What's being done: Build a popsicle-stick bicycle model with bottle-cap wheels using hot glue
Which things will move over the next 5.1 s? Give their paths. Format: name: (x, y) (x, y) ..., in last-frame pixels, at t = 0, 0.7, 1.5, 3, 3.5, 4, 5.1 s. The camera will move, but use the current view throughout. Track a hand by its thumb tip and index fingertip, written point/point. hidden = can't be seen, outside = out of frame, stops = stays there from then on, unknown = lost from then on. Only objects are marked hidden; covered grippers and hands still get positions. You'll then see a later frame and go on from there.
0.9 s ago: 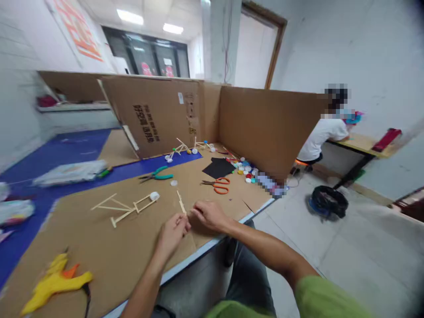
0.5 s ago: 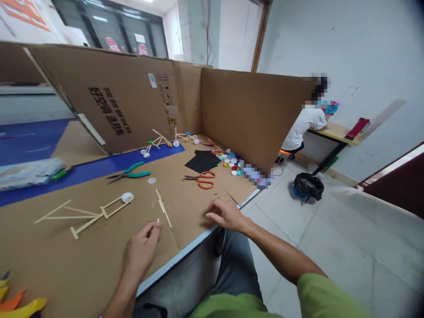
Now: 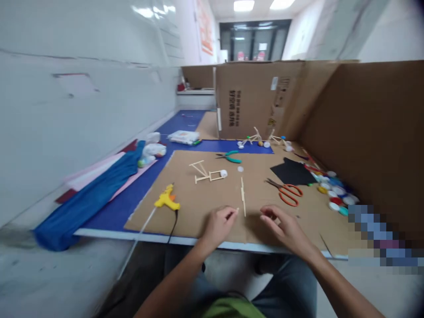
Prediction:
yellow hot glue gun: (166, 200) (166, 200) (165, 198) (224, 150) (220, 141) (224, 139) (219, 143)
short wooden stick piece: (237, 210) (179, 232) (73, 273) (178, 173) (179, 153) (190, 138) (210, 151)
left hand: (235, 213)/(237, 219) (214, 221)/(220, 223) (79, 271)/(75, 269) (178, 168)/(175, 165) (185, 155)/(178, 151) (190, 135)/(186, 134) (208, 155)/(211, 149)
right hand: (262, 217)/(261, 216) (219, 218)/(216, 221) (165, 207)/(173, 197) (219, 161)/(221, 159) (216, 150)/(217, 149) (218, 147)/(222, 146) (210, 153)/(216, 149)

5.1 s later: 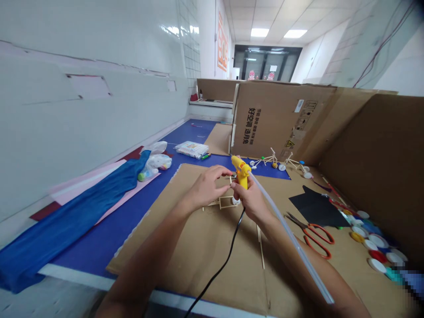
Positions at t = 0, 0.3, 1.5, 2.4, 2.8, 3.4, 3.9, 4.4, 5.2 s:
yellow hot glue gun: (242, 170) (241, 170) (230, 164) (230, 165) (227, 169) (228, 170) (241, 162) (254, 147) (230, 173)
short wooden stick piece: (231, 180) (230, 180) (223, 180) (220, 179) (218, 180) (219, 179) (218, 183) stops
left hand: (227, 184)/(232, 177) (227, 185)/(230, 177) (220, 182)/(223, 175) (216, 178)/(217, 179) (218, 177)/(218, 180) (220, 182)/(217, 173) (217, 186)/(216, 172) (215, 187)/(213, 162) (216, 187)/(213, 160)
right hand: (231, 183)/(237, 176) (231, 185)/(234, 177) (222, 175)/(226, 171) (222, 177)/(227, 171) (219, 181)/(224, 175) (220, 181)/(226, 177) (233, 171)/(237, 173) (252, 161)/(254, 176) (234, 179)/(235, 184)

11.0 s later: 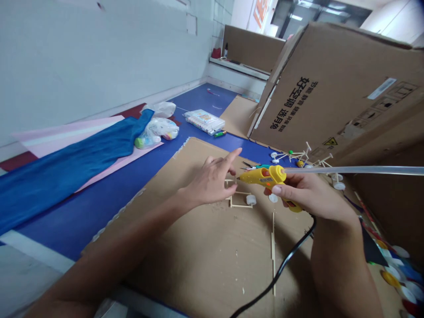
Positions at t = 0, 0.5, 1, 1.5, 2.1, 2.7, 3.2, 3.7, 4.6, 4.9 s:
right hand: (269, 191)/(266, 191) (267, 191)/(260, 185) (265, 192)/(260, 188) stops

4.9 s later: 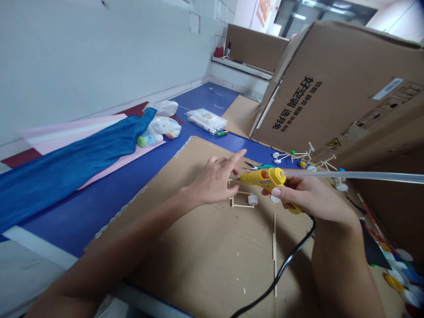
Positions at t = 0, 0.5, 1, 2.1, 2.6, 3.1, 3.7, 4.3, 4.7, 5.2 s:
left hand: (236, 183)/(247, 150) (236, 183)/(247, 151) (236, 183)/(247, 151) (237, 183)/(247, 152) (237, 183)/(247, 151) (228, 172)/(240, 140) (238, 186)/(248, 159) stops

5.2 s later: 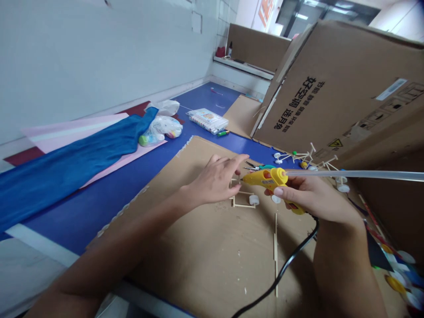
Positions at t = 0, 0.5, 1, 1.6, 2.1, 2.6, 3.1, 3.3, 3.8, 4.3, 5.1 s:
left hand: (238, 183)/(249, 158) (238, 185)/(250, 158) (208, 141)/(216, 120) (215, 158)/(225, 155) (231, 184)/(234, 170) (239, 187)/(240, 176) (239, 185)/(240, 177) (239, 185)/(241, 177) (240, 186)/(239, 179) (239, 185)/(239, 179) (239, 187)/(241, 176)

